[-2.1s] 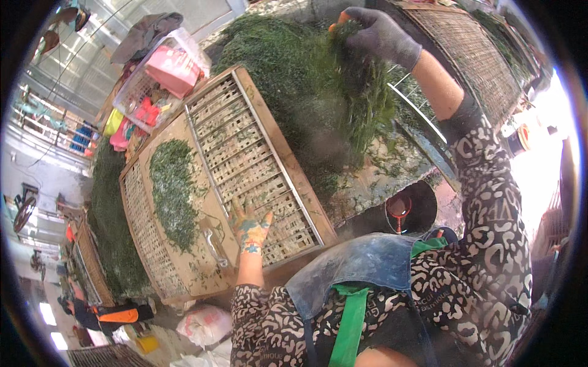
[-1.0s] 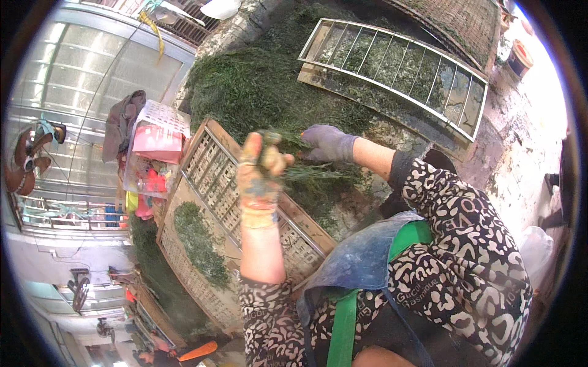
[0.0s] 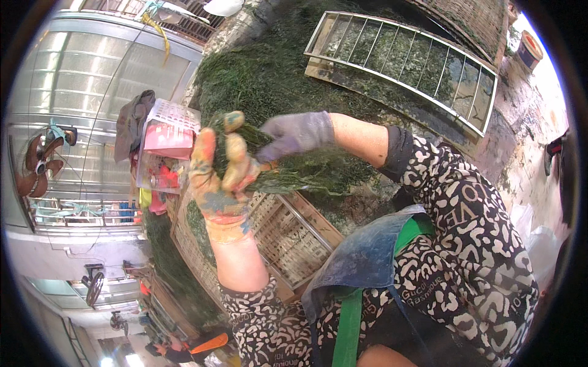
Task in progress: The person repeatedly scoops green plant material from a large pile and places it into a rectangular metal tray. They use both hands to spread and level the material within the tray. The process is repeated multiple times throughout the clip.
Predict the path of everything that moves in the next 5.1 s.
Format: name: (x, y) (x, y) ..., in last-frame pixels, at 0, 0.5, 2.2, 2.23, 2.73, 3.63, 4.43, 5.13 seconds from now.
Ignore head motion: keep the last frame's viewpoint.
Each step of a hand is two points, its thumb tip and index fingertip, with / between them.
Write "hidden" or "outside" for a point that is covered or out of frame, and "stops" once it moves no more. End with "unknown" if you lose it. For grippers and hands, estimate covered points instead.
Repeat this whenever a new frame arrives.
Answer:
bunch of green seaweed strands: (262, 156) (225, 166) (230, 174) (237, 176) (289, 205) (263, 240) (213, 154) (205, 165)
left hand: (199, 137)/(232, 120) (157, 197)/(164, 176) (168, 171)/(180, 159) (184, 171)/(196, 162) (262, 204)/(272, 208) (261, 262)/(268, 259) (208, 161)/(205, 161) (225, 152)/(209, 152)
right hand: (260, 166)/(266, 157) (358, 134)/(353, 132) (332, 201)/(340, 203) (332, 203)/(340, 204) (346, 157)/(351, 159) (252, 193)/(249, 193) (217, 134)/(220, 128) (220, 145)/(221, 140)

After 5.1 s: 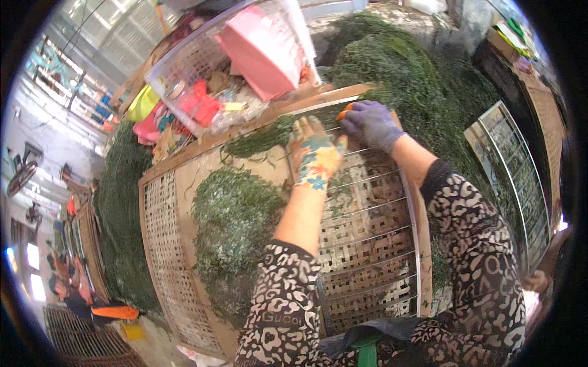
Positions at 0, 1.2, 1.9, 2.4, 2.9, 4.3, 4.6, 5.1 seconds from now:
bunch of green seaweed strands: (289, 130) (295, 130) (267, 141) (327, 115) (327, 117) (334, 117) (333, 117) (325, 118)
left hand: (340, 139)/(309, 118) (331, 134)/(319, 119) (350, 133)/(322, 118) (351, 133)/(328, 137) (337, 134)/(308, 119) (326, 148)/(308, 125) (319, 143)/(294, 120) (316, 144)/(296, 125)
right hand: (344, 124)/(345, 118) (355, 113)/(349, 107) (285, 148)/(271, 129) (353, 102)/(350, 89) (342, 115)/(337, 108) (369, 106)/(369, 96) (374, 114)/(376, 105) (362, 107)/(365, 101)

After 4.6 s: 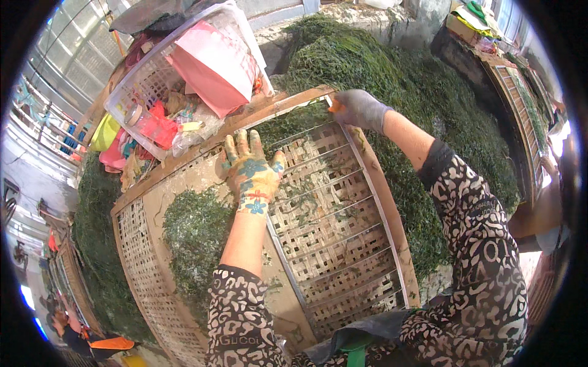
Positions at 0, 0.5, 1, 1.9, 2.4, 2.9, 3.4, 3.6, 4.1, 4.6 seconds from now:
bunch of green seaweed strands: (289, 125) (281, 127) (266, 135) (280, 129) (272, 131) (269, 132) (268, 131) (269, 131) (275, 129) (290, 123)
left hand: (278, 153)/(251, 133) (275, 154)/(254, 137) (275, 154)/(236, 134) (259, 133)/(249, 123) (246, 154)/(232, 138) (240, 140)/(233, 134) (240, 150)/(235, 151) (233, 130)/(231, 131) (270, 157)/(251, 139) (287, 143)/(274, 130)
right hand: (330, 117)/(332, 107) (318, 111)/(320, 104) (283, 132)/(285, 123) (308, 131)/(315, 118) (307, 132)/(309, 116) stops

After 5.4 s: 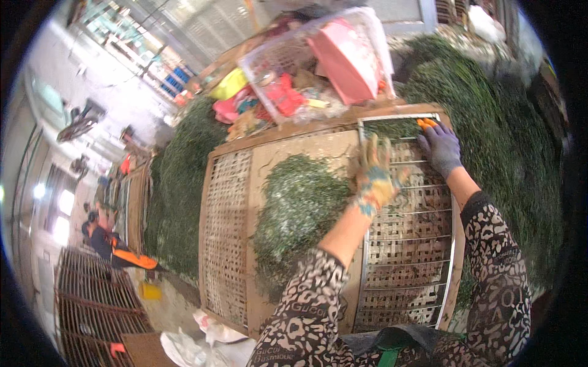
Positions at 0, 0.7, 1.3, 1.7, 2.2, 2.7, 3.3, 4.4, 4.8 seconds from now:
wooden press block with metal handle: (327, 315) (330, 314) (426, 251) (400, 140) (393, 129) (403, 126) stops
bunch of green seaweed strands: hidden hidden hidden hidden hidden hidden (478, 207) (536, 207) (510, 262)
left hand: (406, 170)/(383, 138) (335, 322)/(327, 311) (400, 254)/(388, 223) (402, 250)/(391, 221) (402, 251)/(390, 225) (397, 245)/(384, 219) (404, 265)/(396, 245) (514, 252)/(510, 250) (541, 253)/(539, 258)
right hand: (421, 135)/(424, 122) (412, 238)/(413, 218) (426, 260)/(431, 250) (404, 132)/(410, 136) (383, 123)/(389, 124) (411, 217)/(420, 194) (479, 221)/(483, 202) (549, 215)/(557, 173) (495, 257)/(498, 238)

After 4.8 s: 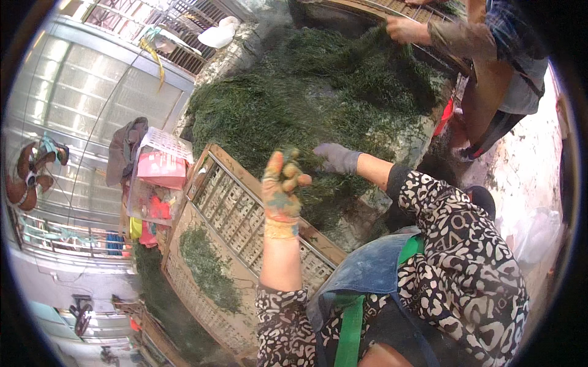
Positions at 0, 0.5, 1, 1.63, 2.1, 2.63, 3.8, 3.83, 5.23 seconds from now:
bunch of green seaweed strands: (308, 170) (253, 161) (278, 183) (286, 191) (325, 202) (239, 248) (209, 195) (209, 196) (205, 203)
left hand: (271, 157)/(288, 154) (192, 135)/(213, 112) (227, 181)/(240, 172) (244, 179)/(252, 173) (321, 192)/(329, 193) (231, 232)/(246, 232) (204, 207)/(202, 202) (201, 210)/(199, 205) (221, 190)/(209, 191)
right hand: (321, 170)/(311, 158) (329, 149)/(317, 126) (320, 154)/(324, 149) (335, 201)/(333, 200) (330, 199)/(333, 194) (319, 167)/(330, 166) (214, 185)/(215, 179) (216, 187)/(217, 182) (223, 173)/(218, 172)

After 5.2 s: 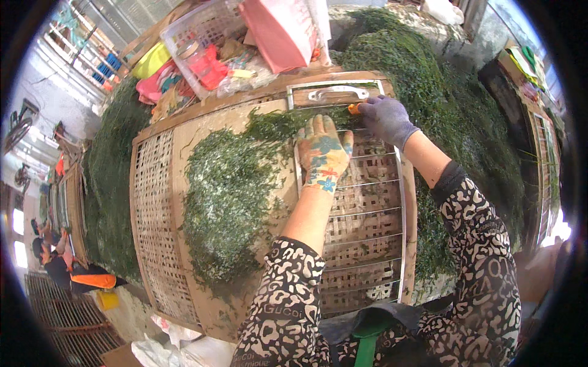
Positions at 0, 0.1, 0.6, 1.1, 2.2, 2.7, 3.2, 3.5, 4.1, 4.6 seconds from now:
bunch of green seaweed strands: (299, 123) (301, 122) (281, 127) (324, 117) (327, 121) (338, 116) (332, 120) (327, 120) (339, 119) (337, 119)
left hand: (344, 135)/(322, 117) (347, 134)/(324, 117) (348, 138)/(330, 121) (355, 139)/(323, 125) (384, 141)/(371, 119) (329, 147)/(313, 123) (323, 143)/(301, 116) (302, 139)/(282, 117) (326, 149)/(306, 122) (326, 148)/(306, 122)
right hand: (364, 119)/(356, 110) (365, 120)/(358, 110) (297, 136)/(286, 114) (345, 116)/(342, 104) (379, 117)/(380, 109) (378, 114)/(378, 110) (354, 137)/(355, 116) (356, 131)/(367, 113) (370, 125)/(383, 102) (364, 118)/(361, 109)

